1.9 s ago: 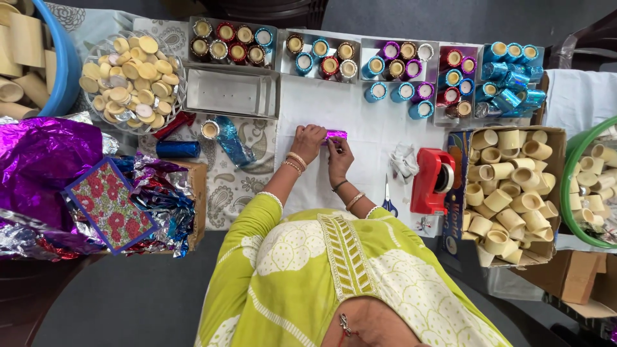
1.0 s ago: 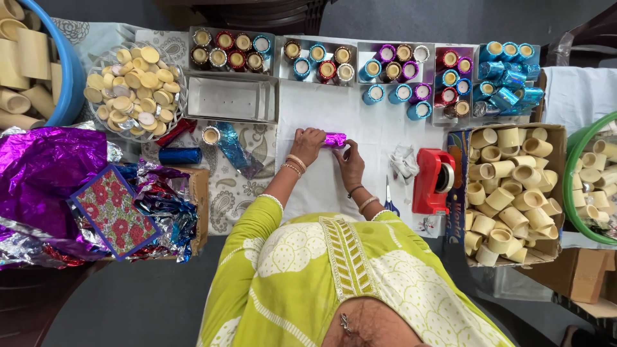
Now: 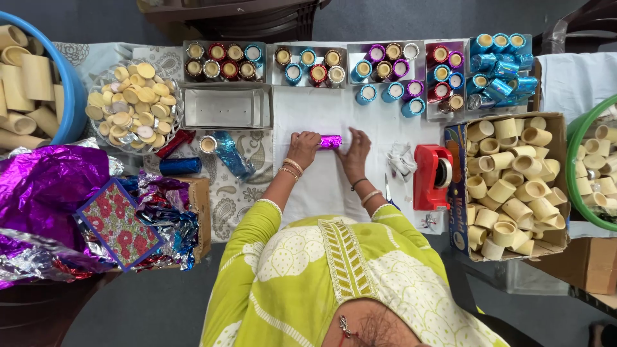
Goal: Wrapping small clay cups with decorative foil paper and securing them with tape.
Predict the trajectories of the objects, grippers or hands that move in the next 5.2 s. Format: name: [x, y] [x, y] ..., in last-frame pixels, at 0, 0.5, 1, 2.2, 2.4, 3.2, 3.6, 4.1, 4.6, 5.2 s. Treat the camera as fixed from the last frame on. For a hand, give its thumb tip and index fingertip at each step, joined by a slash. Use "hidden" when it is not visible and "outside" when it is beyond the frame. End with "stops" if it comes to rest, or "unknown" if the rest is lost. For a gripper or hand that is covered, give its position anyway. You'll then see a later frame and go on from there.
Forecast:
small cup wrapped in purple foil: [328, 142] [329, 143] [326, 142] [325, 149] [324, 150] [321, 151] [323, 152] [323, 152] [322, 152] [323, 157]
left hand: [319, 145]/[319, 141] [319, 147]/[324, 136] [328, 151]/[323, 132] [326, 158]/[326, 144] [325, 159]/[325, 145] [323, 159]/[321, 143] [324, 151]/[322, 147] stops
right hand: [333, 148]/[348, 127] [332, 155]/[340, 150] [333, 143]/[340, 135] [328, 147]/[325, 138] [329, 148]/[325, 139] [326, 150]/[328, 145] [327, 150]/[330, 141] [330, 150]/[326, 140] [330, 149]/[320, 139] [328, 152]/[326, 148]

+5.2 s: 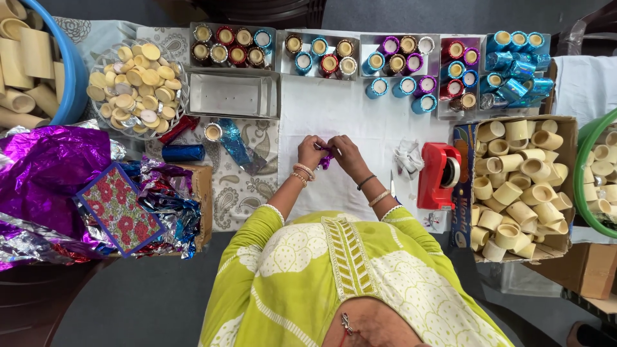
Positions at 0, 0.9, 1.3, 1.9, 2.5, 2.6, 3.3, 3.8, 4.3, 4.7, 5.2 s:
small cup wrapped in purple foil: [326, 154] [325, 152] [328, 153] [335, 142] stops
left hand: [328, 151]/[324, 146] [319, 156]/[326, 150] [319, 155]/[326, 150] [331, 142]/[329, 128] [336, 143]/[328, 131] [337, 144]/[329, 135] [332, 138]/[328, 136] [331, 141]/[331, 134] [331, 142]/[332, 131] [330, 141]/[331, 134] [327, 140]/[329, 138]
right hand: [331, 150]/[329, 145] [334, 166]/[324, 157] [330, 161]/[338, 141] [346, 136]/[339, 128] [338, 134]/[339, 128] [338, 134]/[339, 128] [336, 140]/[341, 135] [336, 137]/[340, 132] [337, 140]/[336, 133] [338, 140]/[336, 135] [339, 147]/[333, 138]

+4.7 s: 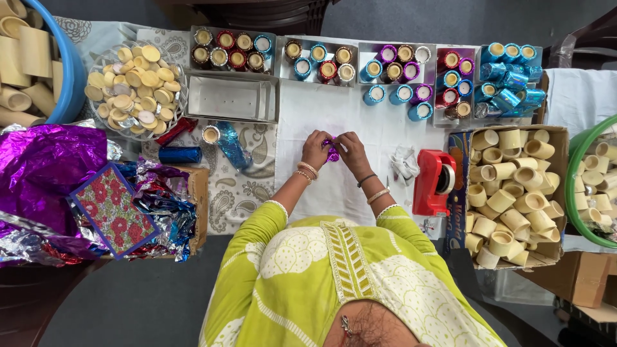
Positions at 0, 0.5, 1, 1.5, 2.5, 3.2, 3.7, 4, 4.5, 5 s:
small cup wrapped in purple foil: [332, 147] [330, 148] [330, 146] [330, 146] [329, 146] [330, 145] [330, 143] [325, 139] [315, 141] [315, 140]
left hand: [328, 145]/[330, 138] [325, 144]/[327, 142] [319, 151]/[330, 140] [322, 148]/[329, 145] [326, 148]/[330, 136] [324, 152]/[330, 138] [321, 147]/[329, 135] [317, 140]/[325, 132] [312, 141]/[314, 134] [307, 145]/[314, 131]
right hand: [337, 145]/[335, 139] [338, 151]/[332, 142] [336, 159]/[333, 143] [365, 169]/[365, 161] [333, 137]/[337, 137] [341, 138]/[342, 137] [385, 168]/[385, 167] [411, 170]/[412, 170] [457, 184]/[458, 186] [427, 182]/[434, 183]

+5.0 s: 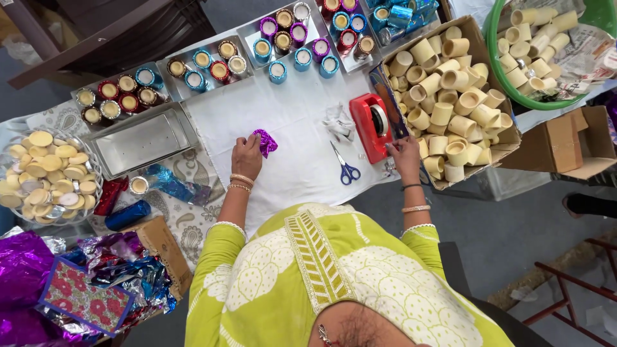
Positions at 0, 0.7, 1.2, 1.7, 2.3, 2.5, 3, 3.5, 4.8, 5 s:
small cup wrapped in purple foil: [263, 143] [264, 143] [265, 143] [271, 143] [273, 144] [272, 143] [272, 141] [273, 140] [280, 140] [282, 142]
left hand: [257, 150]/[258, 134] [257, 151]/[259, 134] [261, 154]/[261, 135] [267, 155]/[269, 137] [267, 157]/[269, 140] [268, 157]/[271, 144] [270, 156]/[269, 146] [269, 152]/[270, 145] [274, 146]/[272, 129] [280, 149]/[277, 131]
right hand: [386, 146]/[393, 145] [397, 155]/[402, 153] [397, 162]/[396, 160] [349, 174]/[351, 174] [273, 133]/[273, 133] [272, 134]/[273, 134] [272, 137]/[275, 129] [275, 140]/[276, 131] [289, 143]/[284, 128] [287, 141]/[282, 126]

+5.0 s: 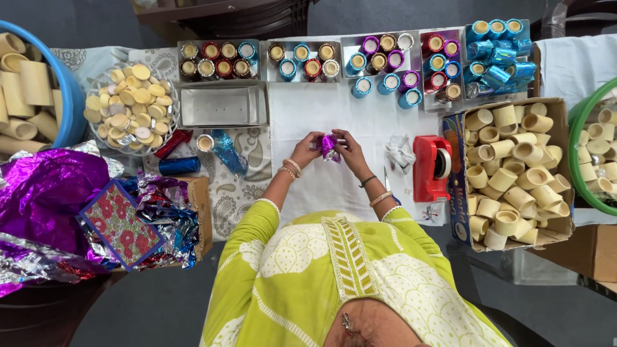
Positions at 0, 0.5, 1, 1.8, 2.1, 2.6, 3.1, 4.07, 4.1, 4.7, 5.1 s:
left hand: [324, 152]/[325, 134] [325, 155]/[320, 130] [319, 138]/[325, 122] [323, 148]/[325, 139] [327, 143]/[325, 137] [326, 142]/[326, 139] [324, 142]/[323, 139] [321, 159]/[325, 153] [322, 161]/[326, 155] [325, 158]/[324, 156] [319, 155]/[323, 154]
right hand: [334, 145]/[333, 130] [328, 146]/[325, 130] [333, 137]/[332, 130] [337, 149]/[327, 138] [334, 148]/[329, 135] [332, 149]/[330, 145] [332, 151]/[329, 149] [326, 151]/[328, 139] [327, 151]/[328, 138] [330, 145]/[338, 139] [332, 158]/[330, 153]

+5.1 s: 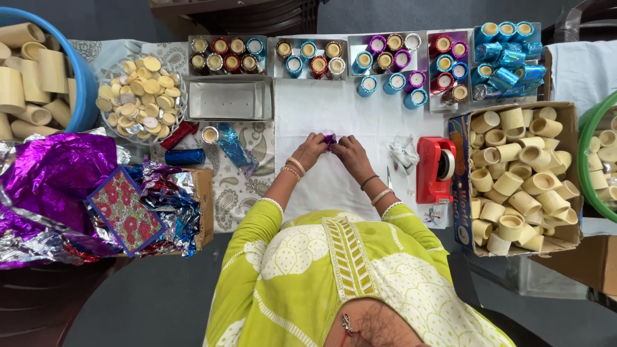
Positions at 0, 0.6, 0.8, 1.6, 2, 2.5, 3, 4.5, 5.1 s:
right hand: [334, 152]/[332, 147] [330, 150]/[329, 148] [329, 153]/[329, 148] [328, 147]/[333, 139] [326, 151]/[324, 145] [326, 144]/[328, 139] [332, 138]/[332, 135] [328, 137]/[325, 127] [329, 152]/[327, 147]

